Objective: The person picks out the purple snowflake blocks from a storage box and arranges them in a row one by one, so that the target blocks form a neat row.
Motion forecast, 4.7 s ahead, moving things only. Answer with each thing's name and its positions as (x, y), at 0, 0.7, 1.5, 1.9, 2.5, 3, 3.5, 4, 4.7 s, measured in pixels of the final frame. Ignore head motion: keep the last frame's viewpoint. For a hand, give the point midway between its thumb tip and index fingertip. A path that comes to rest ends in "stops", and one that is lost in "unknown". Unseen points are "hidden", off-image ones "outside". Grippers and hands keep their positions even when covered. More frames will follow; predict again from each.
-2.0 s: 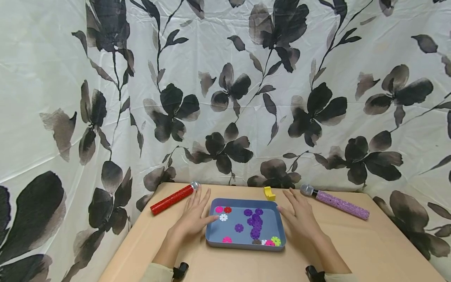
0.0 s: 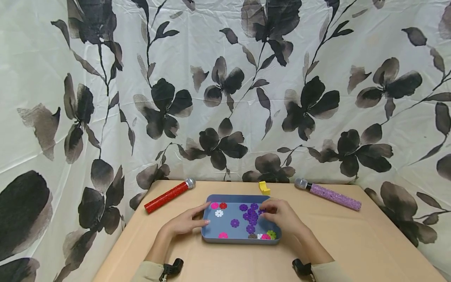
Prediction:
purple snowflake block: (261, 211) (287, 204) (286, 220) stops
right hand: (260, 214) (288, 205) (285, 221) (285, 222) (274, 202) (257, 205) (252, 216) (251, 224) (256, 216)

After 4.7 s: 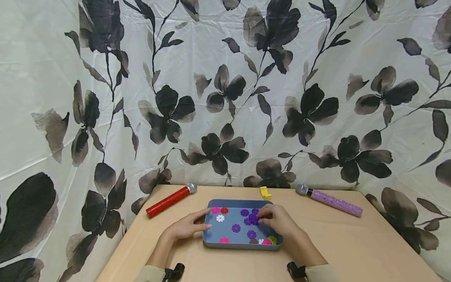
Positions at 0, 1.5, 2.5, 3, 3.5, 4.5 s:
purple snowflake block: (257, 219) (296, 217) (294, 226) stops
right hand: (257, 221) (298, 218) (296, 227) (282, 206) (262, 209) (247, 232)

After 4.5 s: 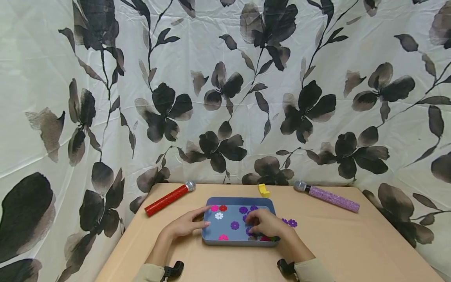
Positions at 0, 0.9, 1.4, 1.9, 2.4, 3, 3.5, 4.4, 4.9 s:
purple snowflake block: (250, 231) (250, 230) (252, 228) (268, 211) (289, 207) (295, 212) (302, 222) stops
right hand: (246, 229) (246, 233) (249, 231) (265, 214) (288, 207) (295, 213) (301, 224) (289, 206) (267, 206)

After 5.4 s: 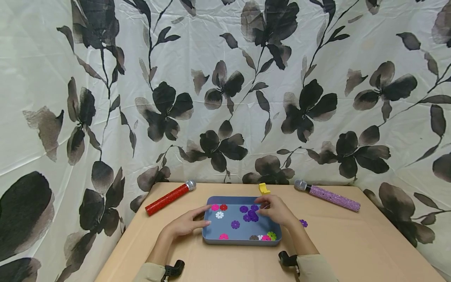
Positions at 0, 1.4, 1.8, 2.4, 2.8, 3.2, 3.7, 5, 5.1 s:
purple snowflake block: (254, 218) (254, 218) (258, 216) (284, 203) (295, 205) (301, 212) (310, 216) (312, 223) (312, 224)
right hand: (255, 209) (251, 222) (255, 218) (284, 205) (296, 206) (302, 212) (311, 218) stops

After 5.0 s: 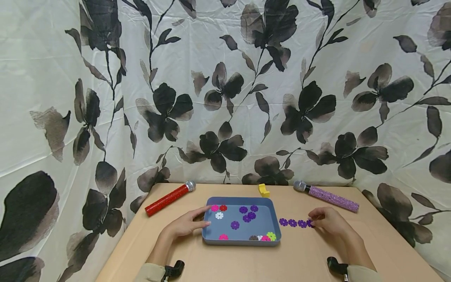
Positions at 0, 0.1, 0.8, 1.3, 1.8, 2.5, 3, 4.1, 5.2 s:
purple snowflake block: (235, 225) (235, 225) (235, 225) (235, 225) (235, 225) (235, 225) (235, 227) (241, 223) (293, 207)
right hand: (311, 222) (310, 218) (281, 204) (259, 205) (242, 211) (232, 225) (233, 230) (238, 224) (293, 208)

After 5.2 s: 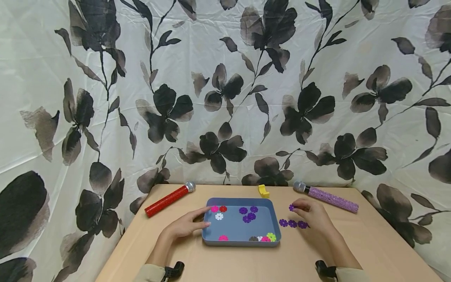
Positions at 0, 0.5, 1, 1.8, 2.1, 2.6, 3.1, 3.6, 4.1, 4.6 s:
purple snowflake block: (292, 208) (300, 209) (315, 217) (319, 222) stops
right hand: (292, 208) (301, 210) (315, 218) (321, 224) (320, 224) (317, 219) (300, 209) (273, 207) (258, 208) (249, 212)

